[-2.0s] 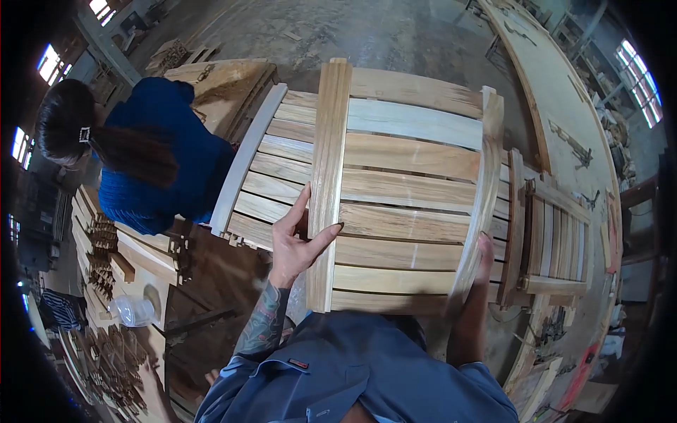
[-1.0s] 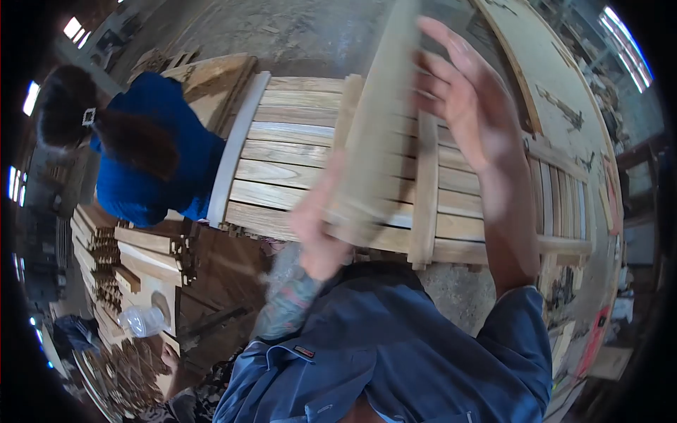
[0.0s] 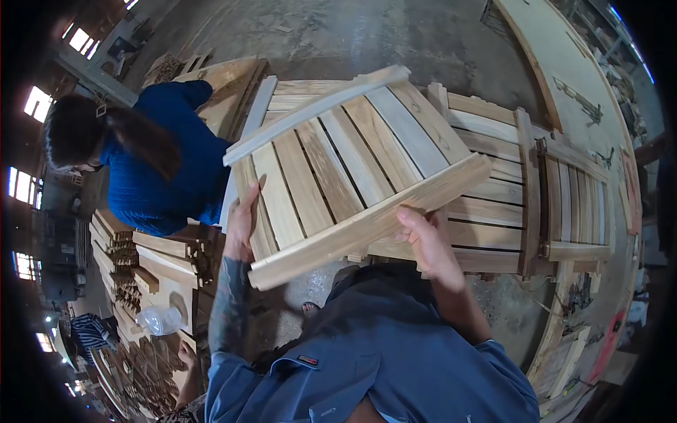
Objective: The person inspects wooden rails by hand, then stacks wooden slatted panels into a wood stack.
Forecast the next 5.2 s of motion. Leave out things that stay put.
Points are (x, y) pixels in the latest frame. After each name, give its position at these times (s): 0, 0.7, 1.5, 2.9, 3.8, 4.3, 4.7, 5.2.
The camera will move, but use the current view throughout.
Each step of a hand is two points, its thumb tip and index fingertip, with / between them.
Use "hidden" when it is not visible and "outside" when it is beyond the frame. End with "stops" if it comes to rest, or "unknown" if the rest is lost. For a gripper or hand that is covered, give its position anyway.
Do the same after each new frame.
wooden slatted panel: (347, 169) (333, 139) (335, 143) (320, 143) stops
left hand: (254, 184)/(268, 184) (256, 186)/(242, 174) (328, 217)/(310, 181) (305, 250)/(278, 238) (379, 378)/(376, 375) (396, 348)/(392, 347) (565, 321)/(569, 311) (580, 263)/(589, 245)
right hand: (402, 211)/(395, 200) (306, 206)/(298, 204) (395, 228)/(399, 200) (392, 225)/(391, 198) (428, 396)/(420, 385) (493, 386)/(492, 375) (551, 360)/(549, 356) (565, 329)/(566, 323)

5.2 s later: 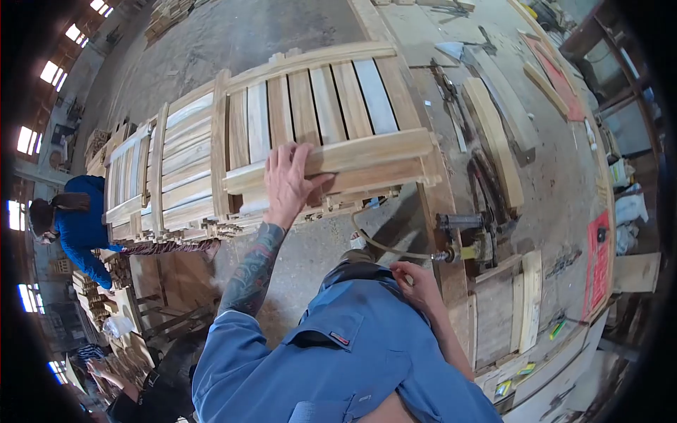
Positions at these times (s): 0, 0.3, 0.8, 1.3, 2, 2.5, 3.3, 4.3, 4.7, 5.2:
wooden slatted panel: (315, 106) (309, 98) (298, 108) (355, 152) (378, 164) (382, 168) (377, 173) (370, 163) stops
left hand: (327, 175)/(307, 147) (301, 148)/(290, 121) (156, 133)/(158, 131) (299, 175)/(292, 168) (310, 193)/(306, 177) (301, 198)/(300, 186) (331, 201)/(311, 185) (333, 206)/(307, 187) (333, 202)/(309, 183) (332, 201)/(313, 185)
right hand: (396, 276)/(394, 266) (392, 230)/(388, 218) (433, 126)/(427, 110) (451, 135)/(433, 138) (457, 146)/(446, 153) (461, 144)/(449, 146) (460, 143)/(445, 140) (436, 156)/(436, 139) stops

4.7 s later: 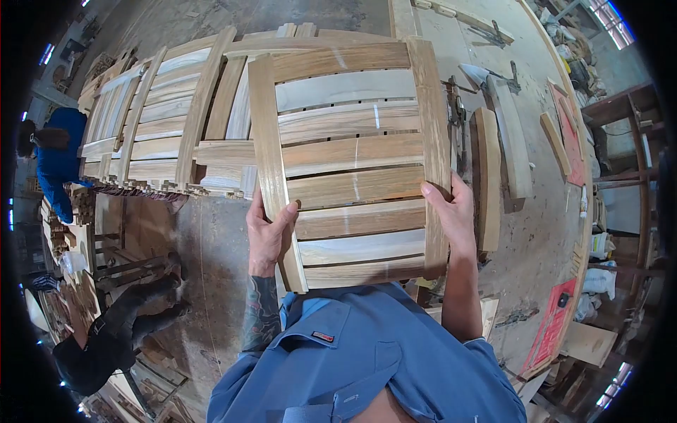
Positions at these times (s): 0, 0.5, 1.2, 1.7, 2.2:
wooden slatted panel: (351, 169) (353, 169) (351, 169) (342, 149) (335, 154)
left hand: (294, 205)/(276, 175) (293, 203)/(280, 178) (287, 204)/(276, 177) (289, 208)/(270, 187) (322, 239)/(310, 218)
right hand: (426, 186)/(428, 168) (427, 186)/(429, 171) (431, 178)/(430, 164) (397, 106)/(405, 95) (365, 83)/(368, 76)

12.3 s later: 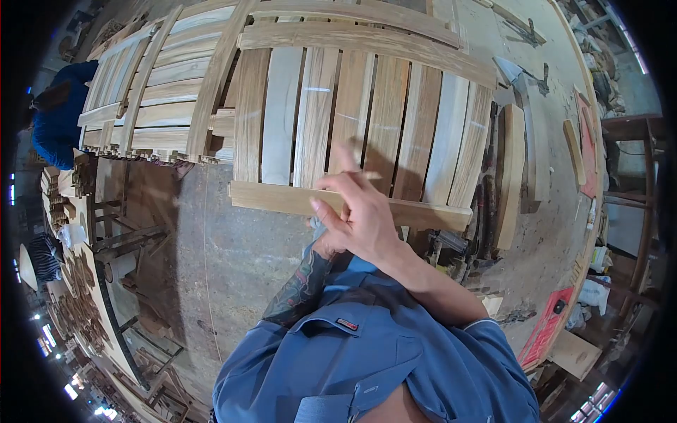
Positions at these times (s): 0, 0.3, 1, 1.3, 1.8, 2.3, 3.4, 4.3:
wooden slatted panel: hidden (361, 120) (361, 121) (360, 120) (360, 121) (361, 122) (366, 127) (379, 117)
right hand: (318, 202)/(326, 188) (346, 178)/(362, 153) (292, 192)/(301, 160) (285, 201)/(292, 169) (288, 212)/(287, 206) (289, 214)/(291, 208) (489, 193)/(488, 185) (527, 188)/(512, 172)

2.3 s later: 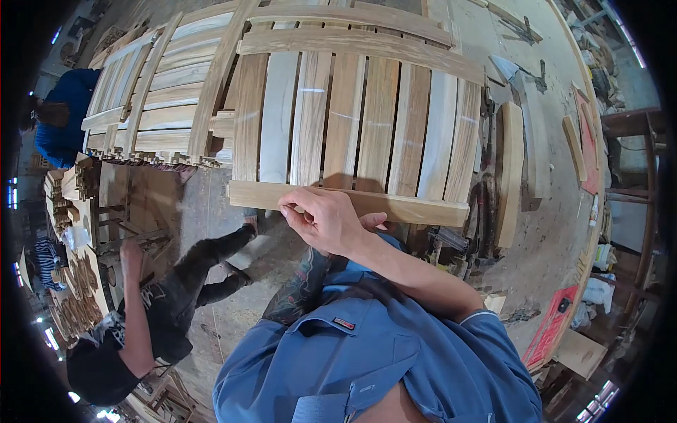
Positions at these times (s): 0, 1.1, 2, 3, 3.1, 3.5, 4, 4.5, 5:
wooden slatted panel: (357, 122) (361, 126) (369, 113) outside (378, 5) (355, 57) (345, 62) (344, 70) (346, 69)
left hand: (370, 219)/(385, 219) (206, 214)/(239, 190) (177, 172)/(188, 155) outside outside (270, 33)/(251, 31) (249, 85)/(230, 77) (243, 142)/(229, 104) (231, 140)/(224, 106)
right hand: (286, 210)/(287, 204) (486, 188)/(484, 180) (520, 178)/(505, 164) (489, 38)/(489, 37) (492, 35)/(494, 33) (450, 75)/(457, 70) (465, 128)/(476, 112) (435, 168)/(461, 140) (438, 170)/(458, 140)

